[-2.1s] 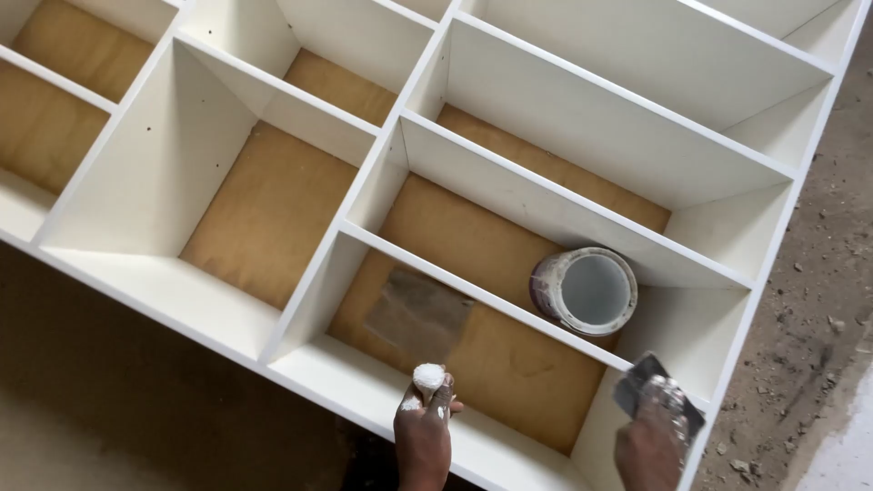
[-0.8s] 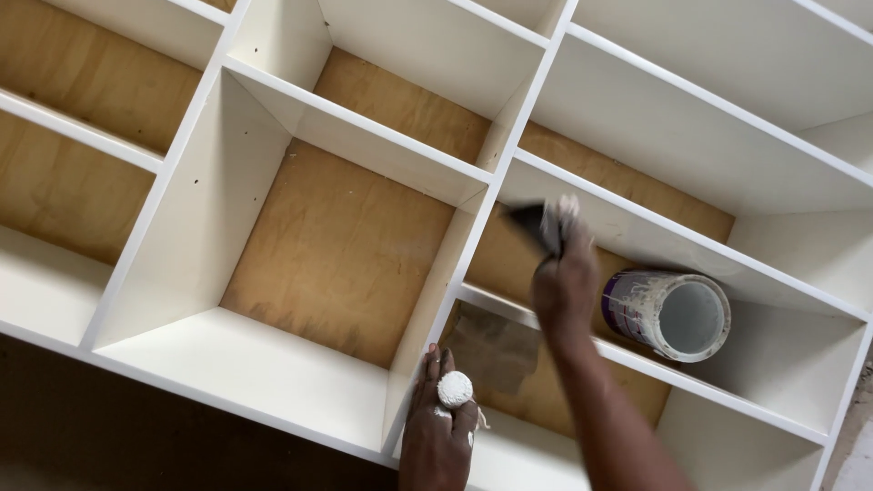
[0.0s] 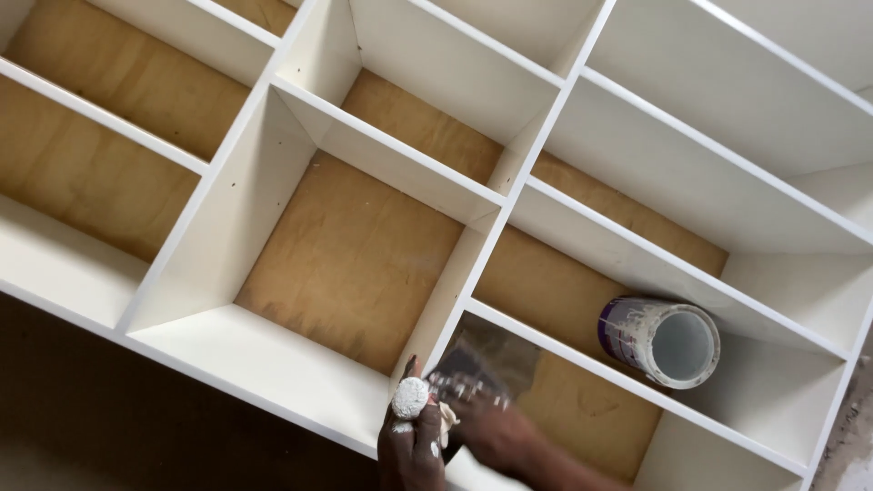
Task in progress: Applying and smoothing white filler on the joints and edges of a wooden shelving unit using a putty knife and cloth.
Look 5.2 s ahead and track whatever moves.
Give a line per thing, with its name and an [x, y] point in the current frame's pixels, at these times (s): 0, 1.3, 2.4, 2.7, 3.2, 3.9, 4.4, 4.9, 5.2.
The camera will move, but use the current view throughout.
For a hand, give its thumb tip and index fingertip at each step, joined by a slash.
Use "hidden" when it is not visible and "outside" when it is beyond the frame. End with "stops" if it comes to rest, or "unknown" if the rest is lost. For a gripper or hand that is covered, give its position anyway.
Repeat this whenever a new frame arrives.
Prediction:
dark sandpaper sheet: [464, 378] [364, 143] [242, 113] [367, 141] [391, 155] [304, 180] [424, 160] [284, 91] [252, 49]
white balled cloth pad: [412, 398] [227, 160] [135, 204] [129, 206] [208, 240] [247, 249] [204, 224] [28, 99] outside
left hand: [427, 405]/[414, 361] [237, 166]/[228, 133] [131, 203]/[166, 180] [126, 203]/[171, 180] [208, 233]/[253, 221] [267, 248]/[280, 233] [222, 226]/[234, 221] [40, 104]/[70, 108] outside/[14, 69]
right hand: [452, 430]/[432, 414] [352, 171]/[354, 127] [248, 144]/[219, 104] [348, 174]/[363, 136] [383, 192]/[383, 141] [315, 175]/[315, 179] [408, 196]/[407, 123] [257, 102]/[292, 76] [221, 59]/[255, 44]

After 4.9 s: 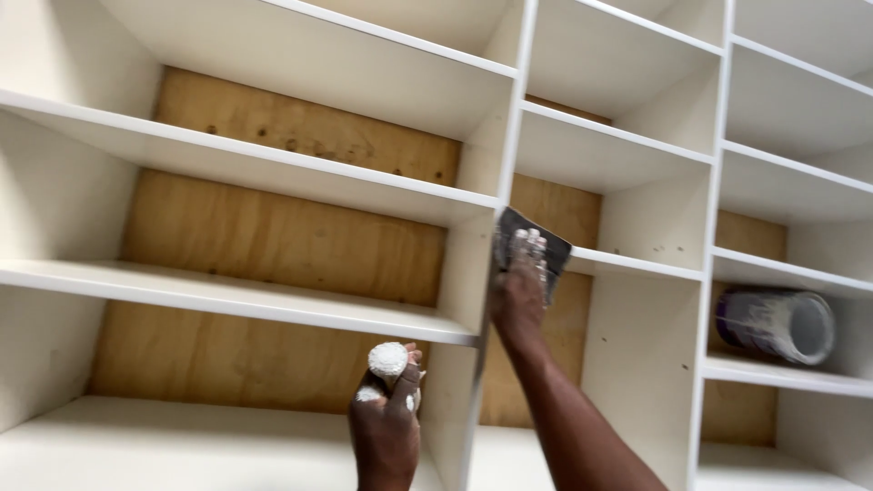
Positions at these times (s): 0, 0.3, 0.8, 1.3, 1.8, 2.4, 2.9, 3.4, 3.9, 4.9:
dark sandpaper sheet: [532, 252] [506, 228] [442, 207] [446, 216] [95, 130] outside outside outside outside outside
white balled cloth pad: [389, 360] [334, 344] [269, 347] [152, 339] outside outside outside outside outside outside
left hand: [415, 364]/[417, 351] [356, 344]/[366, 335] [291, 345]/[305, 334] [173, 341]/[191, 326] outside outside outside outside outside outside
right hand: [513, 270]/[525, 233] [482, 245]/[490, 217] [427, 232]/[422, 203] [433, 248]/[441, 197] [91, 177]/[80, 130] outside outside outside outside outside

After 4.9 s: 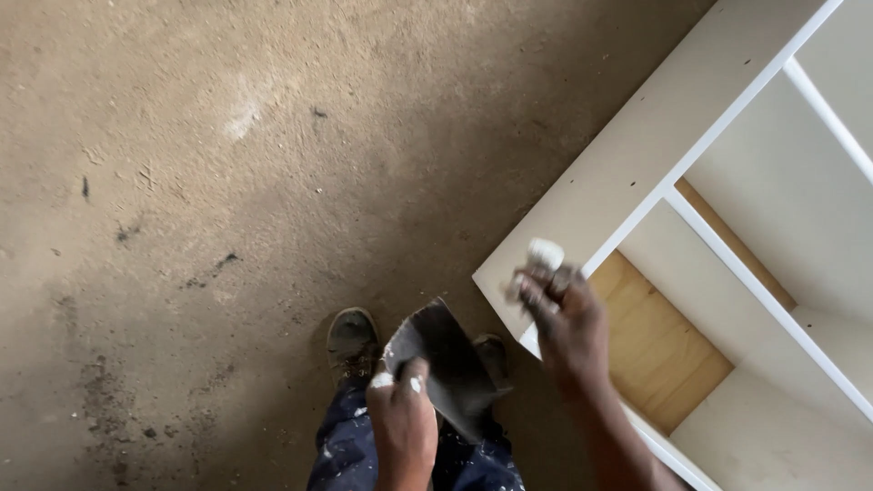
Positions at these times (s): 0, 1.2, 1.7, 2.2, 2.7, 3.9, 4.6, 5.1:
dark sandpaper sheet: [443, 366] [495, 325] [478, 285] [479, 283] [481, 283] [477, 281] [488, 300] [496, 313]
white balled cloth pad: [544, 256] [508, 225] stops
left hand: [418, 365]/[427, 362] [490, 332]/[497, 310] [472, 301]/[477, 277] [484, 292]/[480, 293] [476, 303]/[479, 307] [475, 296]/[474, 304] [494, 310]/[491, 292] [493, 304]/[504, 320]
right hand: [520, 283]/[518, 276] [498, 253]/[508, 251] [495, 256]/[507, 254] [496, 256]/[508, 254] [490, 249]/[505, 250] [494, 249]/[505, 251] [497, 250]/[507, 251] [500, 244]/[500, 242]

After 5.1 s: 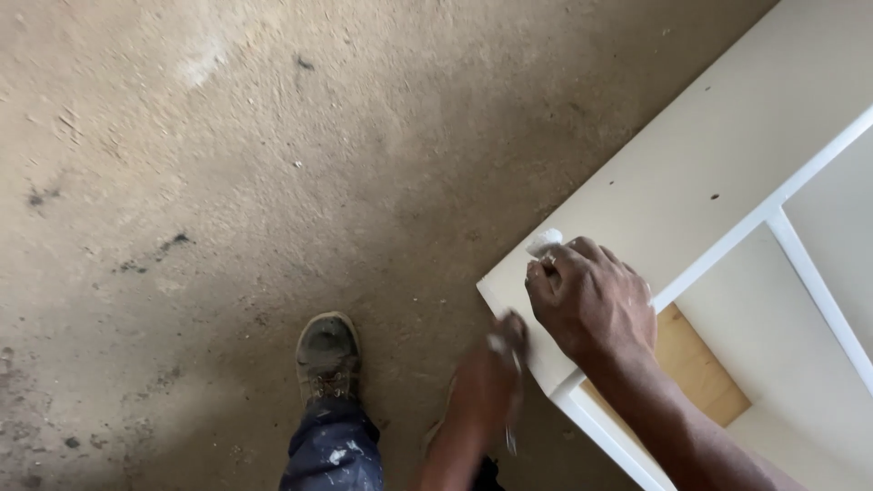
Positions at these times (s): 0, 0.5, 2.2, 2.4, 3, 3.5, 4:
dark sandpaper sheet: [513, 341] outside hidden outside outside outside outside
white balled cloth pad: [544, 243] [555, 233] outside outside outside outside outside
left hand: [510, 330]/[521, 351] [630, 479]/[630, 446] outside outside outside outside outside

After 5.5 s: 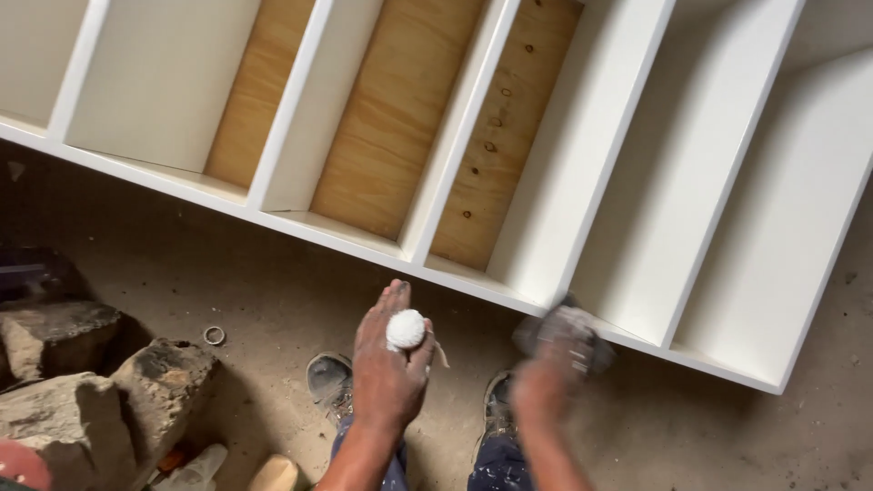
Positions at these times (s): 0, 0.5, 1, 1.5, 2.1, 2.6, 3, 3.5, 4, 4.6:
dark sandpaper sheet: [563, 338] [685, 371] [507, 315] [284, 295] outside outside outside [389, 255] [526, 274] [378, 282]
white balled cloth pad: [405, 330] [472, 352] [447, 325] [259, 376] outside outside outside [169, 407] [368, 292] [225, 282]
left hand: [428, 327]/[404, 285] [480, 363]/[471, 301] [450, 341]/[441, 275] [257, 390]/[257, 365] outside outside outside [164, 412]/[170, 360] [370, 309]/[356, 241] [246, 289]/[200, 238]
right hand: [552, 368]/[566, 316] [671, 403]/[674, 378] [492, 352]/[487, 301] [311, 344]/[273, 278] outside outside outside [426, 292]/[390, 236] [531, 318]/[542, 279] [371, 325]/[367, 264]

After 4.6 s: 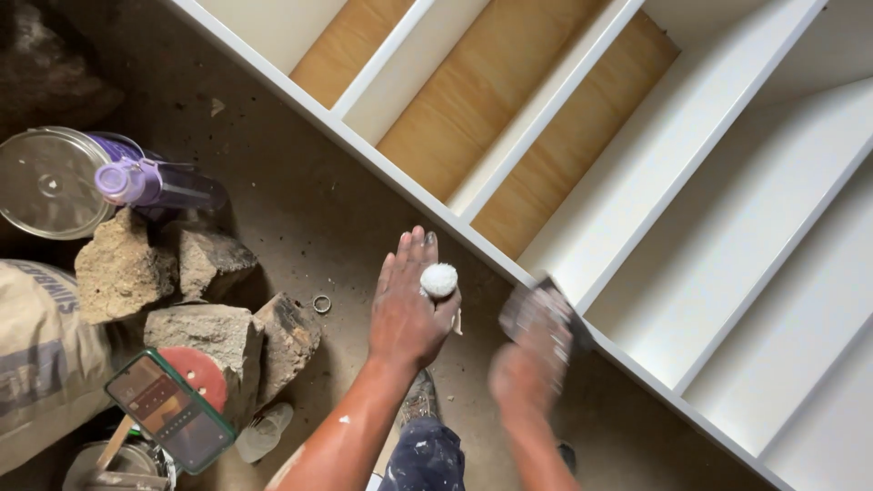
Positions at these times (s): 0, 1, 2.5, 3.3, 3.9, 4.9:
dark sandpaper sheet: [546, 318] [480, 216] [629, 29] [521, 205] [570, 129] outside
white balled cloth pad: [438, 281] [415, 191] [432, 130] [433, 137] [439, 133] [556, 83]
left hand: [453, 292]/[430, 237] [445, 178]/[427, 195] [456, 125]/[448, 167] [459, 130]/[447, 175] [458, 125]/[484, 153] [585, 82]/[577, 71]
right hand: [527, 354]/[540, 299] [458, 216]/[489, 207] [637, 30]/[637, 15] [540, 238]/[493, 209] [563, 155]/[549, 130] outside

